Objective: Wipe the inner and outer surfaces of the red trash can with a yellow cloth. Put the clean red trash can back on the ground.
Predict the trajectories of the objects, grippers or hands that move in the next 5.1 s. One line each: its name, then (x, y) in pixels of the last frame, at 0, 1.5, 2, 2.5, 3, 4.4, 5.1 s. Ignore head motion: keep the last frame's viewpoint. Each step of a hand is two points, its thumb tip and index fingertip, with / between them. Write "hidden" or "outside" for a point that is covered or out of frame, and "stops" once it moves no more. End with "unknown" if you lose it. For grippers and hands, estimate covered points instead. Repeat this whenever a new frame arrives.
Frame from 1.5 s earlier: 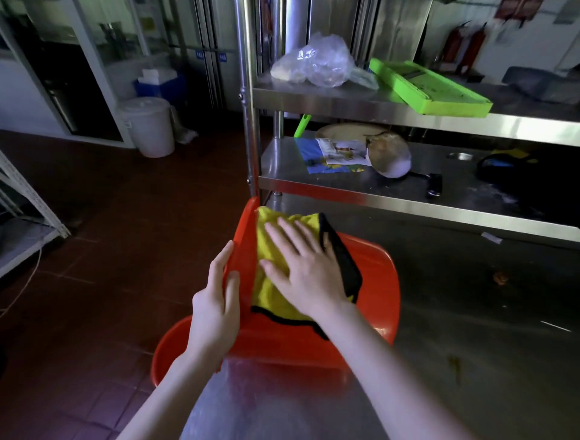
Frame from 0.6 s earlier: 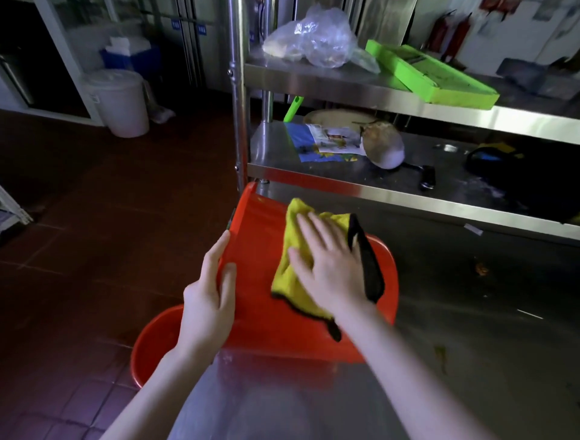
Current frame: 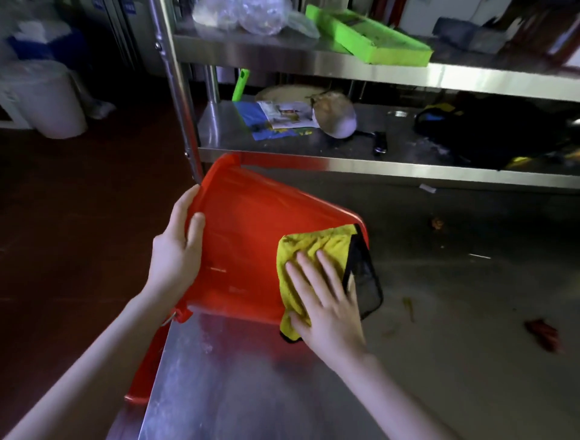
red plastic bucket: (267, 245) (68, 280) (21, 263) outside (19, 225) (141, 273) (144, 280)
red plastic bucket with wire handle: (148, 372) (148, 372) (148, 372) (148, 372) (148, 372) (148, 372) (146, 349)
yellow cloth with dark backing: (322, 277) (298, 367) stops
left hand: (203, 211)/(199, 182) (84, 351)/(112, 291) (2, 378)/outside outside (15, 288)/(1, 274) (133, 305)/(125, 296) (104, 374)/(107, 348)
right hand: (291, 311)/(291, 263) (138, 240)/(198, 207) (135, 262)/(152, 229) (87, 249)/(100, 224) (90, 246)/(113, 222) (179, 283)/(190, 274) (193, 330)/(194, 311)

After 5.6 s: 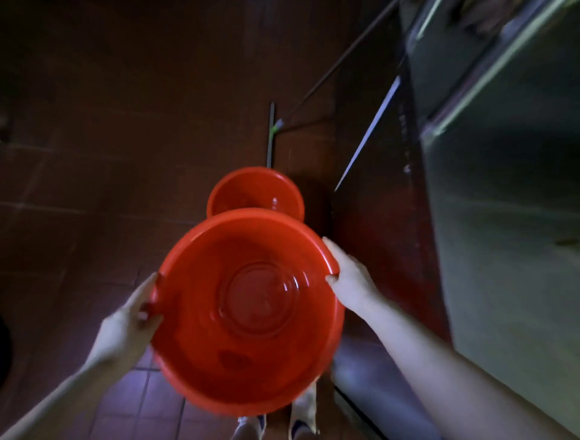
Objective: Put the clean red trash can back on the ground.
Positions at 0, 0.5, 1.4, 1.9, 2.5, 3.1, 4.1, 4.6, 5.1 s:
red plastic bucket with wire handle: (247, 310) (455, 251) outside outside hidden hidden outside hidden hidden
right hand: (329, 275)/(324, 236) outside unknown

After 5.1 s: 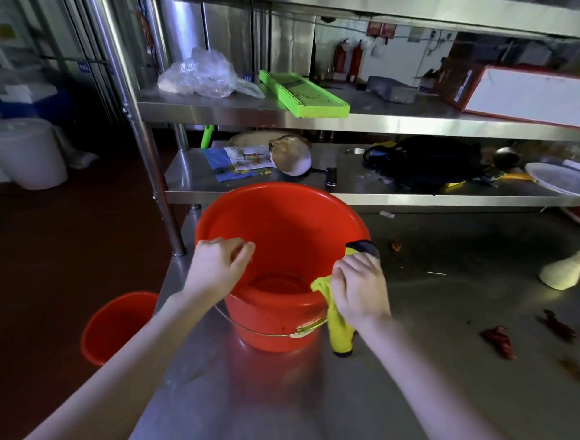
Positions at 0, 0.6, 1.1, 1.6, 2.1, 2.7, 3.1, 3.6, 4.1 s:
red plastic bucket with wire handle: (281, 261) (284, 263) (277, 262) (268, 261) (252, 271) (259, 268) (259, 270) (255, 260) (258, 257)
yellow cloth with dark backing: (344, 298) (359, 286) (317, 316) (283, 338) (323, 293) (291, 339) (328, 296) (288, 318) (298, 301)
left hand: (249, 241)/(243, 264) (255, 257)/(243, 289) (241, 260)/(227, 292) (243, 262)/(238, 291) (205, 257)/(200, 295) (249, 292)/(240, 327) (220, 268)/(211, 300) (235, 281)/(232, 317) (248, 282)/(236, 297)
right hand: (338, 264)/(339, 279) (356, 258)/(353, 267) (296, 286)/(304, 299) (262, 293)/(268, 310) (323, 256)/(324, 268) (283, 296)/(289, 310) (334, 259)/(331, 270) (284, 284)/(288, 298) (303, 268)/(303, 285)

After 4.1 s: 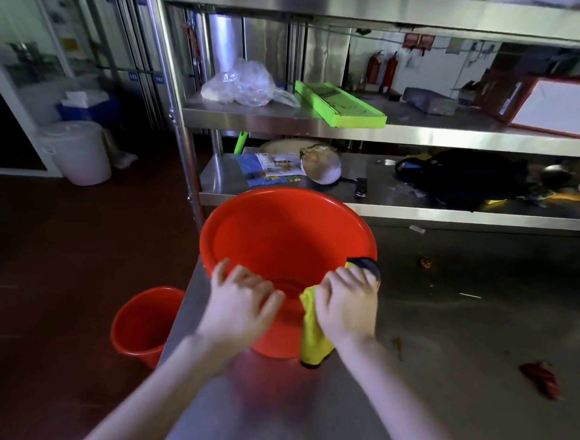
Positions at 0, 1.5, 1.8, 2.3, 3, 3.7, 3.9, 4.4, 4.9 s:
red plastic bucket with wire handle: (286, 263) (289, 274) (292, 267) (295, 276) (291, 276) (275, 282) (264, 290) (282, 283) (290, 292)
yellow cloth with dark backing: (328, 312) (364, 294) (332, 331) (371, 297) (376, 293) (301, 363) (293, 378) (316, 382) (313, 376)
left hand: (275, 288)/(262, 302) (243, 270)/(226, 292) (292, 303)/(287, 327) (262, 279)/(255, 309) (260, 286)/(256, 319) (188, 303)/(183, 251) (173, 321)/(151, 268) (218, 348)/(175, 323) (231, 354)/(183, 346)
right hand: (331, 279)/(330, 296) (364, 263)/(360, 273) (322, 296)/(318, 314) (373, 263)/(371, 280) (368, 266)/(373, 283) (224, 406)/(247, 361) (227, 416)/(238, 378) (286, 416)/(287, 383) (282, 395)/(286, 368)

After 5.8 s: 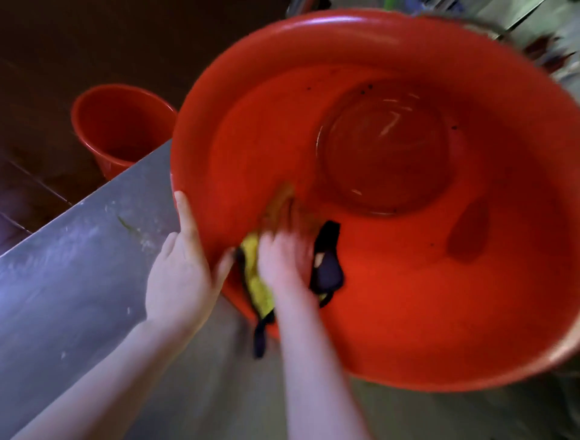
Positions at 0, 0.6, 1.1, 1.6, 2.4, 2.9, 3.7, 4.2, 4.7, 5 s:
red plastic bucket with wire handle: (381, 195) (380, 199) (396, 215) (395, 203) (390, 195) (386, 197) (403, 214) (395, 212) (401, 221) (390, 214)
yellow cloth with dark backing: (288, 265) (308, 239) (276, 287) (323, 296) (298, 264) (291, 279) (340, 311) (327, 220) (310, 260) (327, 220)
left hand: (236, 248)/(167, 189) (230, 245)/(174, 188) (225, 209)/(218, 157) (253, 258)/(244, 239) (251, 258)/(244, 240) (246, 252)/(243, 240) (257, 254)/(270, 225) (258, 250)/(268, 226) (254, 249)/(268, 225) (264, 255)/(277, 218)
right hand: (269, 222)/(291, 200) (294, 197)/(312, 184) (243, 254)/(264, 220) (286, 267)/(299, 237) (276, 231)/(292, 206) (265, 247)/(280, 221) (301, 284)/(315, 249) (317, 187)/(333, 178) (297, 223)/(321, 205) (317, 188)/(333, 182)

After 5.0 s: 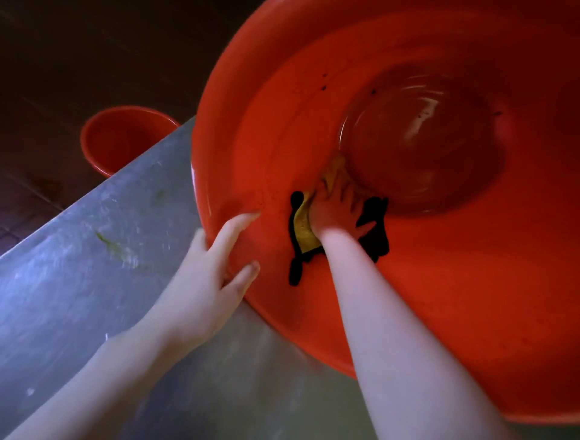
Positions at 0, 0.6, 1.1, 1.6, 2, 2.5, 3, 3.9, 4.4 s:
red plastic bucket with wire handle: (403, 200) (400, 180) (400, 190) (414, 204) (408, 192) (432, 197) (432, 216) (417, 199) (408, 182)
yellow cloth with dark backing: (335, 218) (359, 237) (337, 239) (303, 290) (341, 222) (402, 251) (336, 301) (347, 234) (379, 237)
left hand: (257, 262)/(266, 216) (249, 255)/(258, 213) (255, 254)/(261, 218) (254, 255)/(264, 218) (245, 240)/(258, 194) (256, 265)/(275, 206) (266, 287)/(280, 239) (271, 296)/(284, 249) (221, 248)/(242, 191)
right hand: (321, 183)/(338, 175) (332, 206)/(342, 185) (318, 202)/(336, 183) (271, 253)/(293, 221) (322, 189)/(338, 174) (368, 225)/(373, 202) (307, 258)/(323, 226) (328, 194)/(343, 179) (349, 210)/(359, 189)

